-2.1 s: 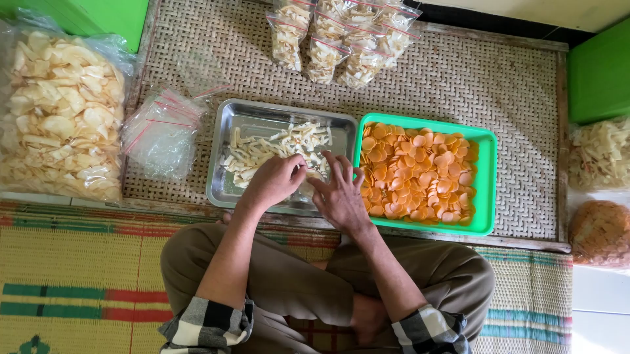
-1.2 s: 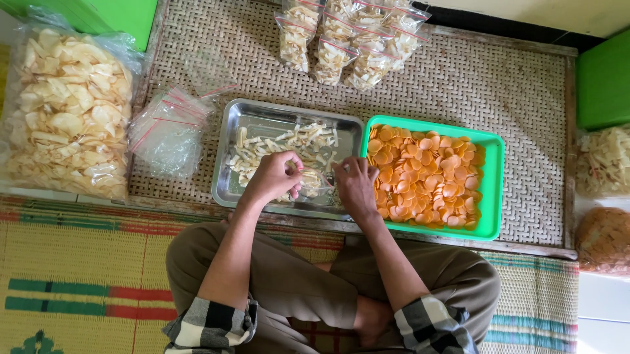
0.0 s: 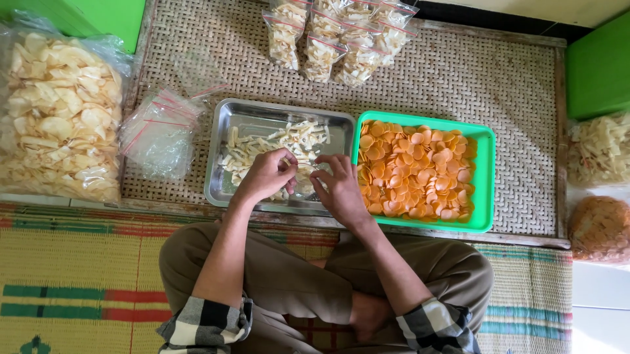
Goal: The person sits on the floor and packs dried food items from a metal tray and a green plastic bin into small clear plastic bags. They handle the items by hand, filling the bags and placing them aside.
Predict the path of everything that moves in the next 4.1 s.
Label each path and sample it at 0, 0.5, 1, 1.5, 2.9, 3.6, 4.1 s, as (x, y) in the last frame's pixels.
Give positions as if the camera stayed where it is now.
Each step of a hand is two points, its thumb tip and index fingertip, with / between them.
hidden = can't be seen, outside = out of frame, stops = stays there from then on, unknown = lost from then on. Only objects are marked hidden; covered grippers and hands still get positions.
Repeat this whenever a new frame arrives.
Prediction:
small clear zip bag of pale snack sticks: (304, 181) (304, 181) (305, 179) (305, 175) (306, 178) (300, 166) (300, 166)
left hand: (299, 169)/(298, 169) (300, 169)/(299, 169) (297, 170)/(292, 172) (297, 171)/(293, 171) (303, 167)/(300, 168) (286, 156)/(284, 157) (285, 164)/(284, 165)
right hand: (311, 178)/(313, 179) (306, 191)/(305, 177) (316, 180)/(312, 169) (332, 147)/(329, 136) (317, 175)/(313, 174) (338, 177)/(333, 165) (321, 163)/(321, 159)

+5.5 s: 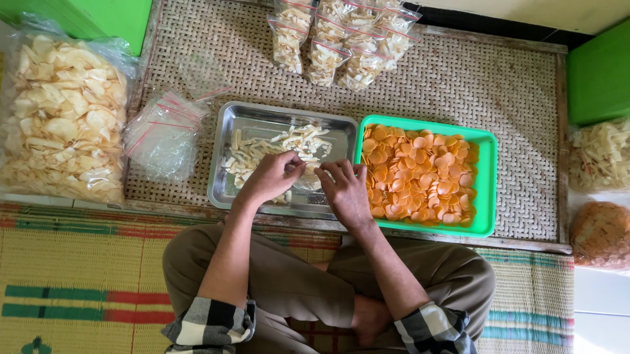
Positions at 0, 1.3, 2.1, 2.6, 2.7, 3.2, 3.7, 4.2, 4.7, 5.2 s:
small clear zip bag of pale snack sticks: (309, 178) (308, 175) (302, 168) (303, 168) (304, 167) (302, 170) (304, 168) (304, 168) (304, 162) (298, 151)
left hand: (304, 169)/(304, 171) (294, 168)/(293, 165) (288, 163)/(288, 160) (290, 161)/(290, 160) (291, 161)/(292, 161) (295, 158)/(295, 160) (293, 159)/(293, 158) (290, 162)/(293, 158) (289, 156)/(292, 151) (283, 147)/(285, 142)
right hand: (325, 176)/(317, 172) (346, 172)/(346, 171) (323, 146)/(326, 146) (335, 152)/(336, 148) (333, 155)/(334, 150) (306, 164)/(307, 168) (309, 182)/(304, 167) (312, 178)/(316, 177) (340, 164)/(338, 150) (317, 171)/(319, 163)

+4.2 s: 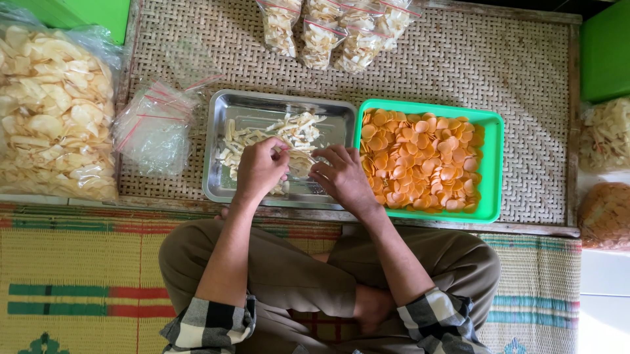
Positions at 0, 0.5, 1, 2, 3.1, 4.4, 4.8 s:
small clear zip bag of pale snack sticks: (301, 163) (301, 157) (293, 147) (311, 175) (304, 172) (314, 169) (314, 168)
left hand: (286, 158)/(289, 153) (285, 152)/(288, 146) (278, 143)/(280, 137) (301, 168)/(303, 167) (294, 160)/(297, 161) (309, 156)/(312, 155) (307, 156)/(309, 157)
right hand: (310, 173)/(314, 173) (339, 158)/(337, 143) (316, 164)/(318, 155) (328, 159)/(333, 159) (310, 179)/(316, 170) (319, 182)/(313, 169) (328, 172)/(325, 169)

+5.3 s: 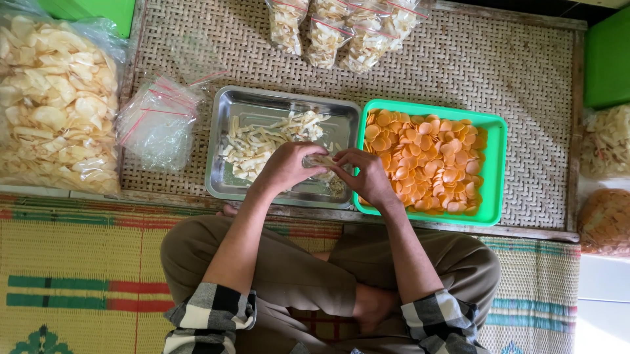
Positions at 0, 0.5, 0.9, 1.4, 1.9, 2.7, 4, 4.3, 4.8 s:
left hand: (327, 170)/(326, 155) (325, 162)/(328, 161) (319, 166)/(322, 157) (320, 162)/(320, 161) (322, 162)/(322, 161) (309, 159)/(310, 158) (308, 146)/(310, 145) (316, 150)/(318, 149) (323, 165)/(327, 163)
right hand: (331, 167)/(335, 168) (337, 163)/(341, 163) (343, 159)/(341, 158) (339, 162)/(340, 162) (332, 163)/(332, 162) (337, 163)/(338, 166) (333, 166)/(334, 166) (327, 162)/(329, 165) (327, 165)/(330, 168)

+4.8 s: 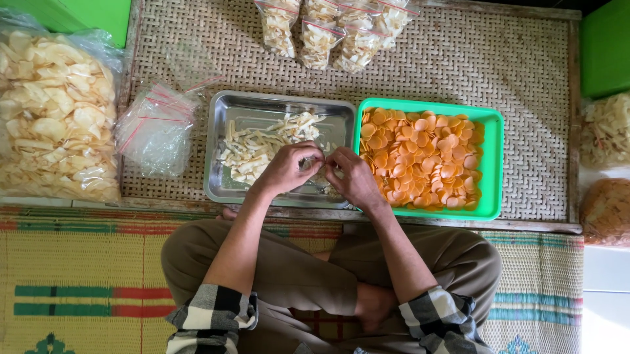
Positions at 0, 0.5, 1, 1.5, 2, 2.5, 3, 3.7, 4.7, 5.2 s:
small clear zip bag of pale snack sticks: (321, 169) (326, 156) (322, 168) (347, 153) (430, 72) (406, 60) (404, 59) (414, 72) stops
left hand: (320, 165)/(324, 162) (320, 169)/(316, 133) (321, 172)/(330, 148) (325, 175)/(310, 125) (321, 195)/(316, 149) (321, 195)/(316, 151) (322, 194)/(317, 150) (297, 173)/(297, 160) (280, 168)/(277, 163) (198, 152)/(179, 148)
right hand: (325, 164)/(328, 167) (332, 158)/(333, 160) (329, 166)/(321, 156) (357, 134)/(356, 136) (418, 66)/(416, 68) (404, 54)/(401, 54) (397, 58)/(397, 43) (399, 134)/(411, 113) (339, 203)/(336, 192) (341, 201)/(336, 193)

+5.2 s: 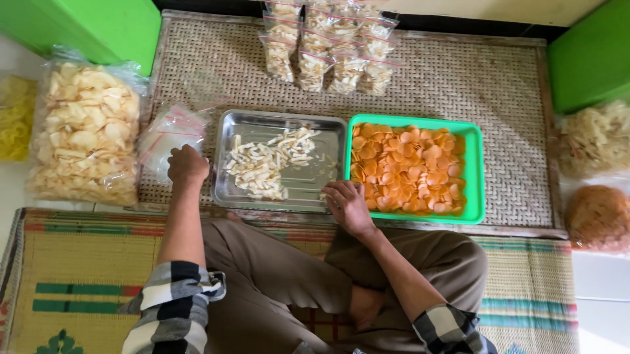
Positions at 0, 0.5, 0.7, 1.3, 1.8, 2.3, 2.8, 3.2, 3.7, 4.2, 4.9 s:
left hand: (205, 159)/(190, 156) (201, 161)/(182, 157) (201, 164)/(184, 157) (207, 174)/(196, 160) (195, 170)/(195, 172) (191, 169)/(187, 162) (181, 166)/(182, 168) (190, 169)/(193, 166) (201, 169)/(194, 163) (201, 165)/(190, 160) (185, 157)/(184, 162)

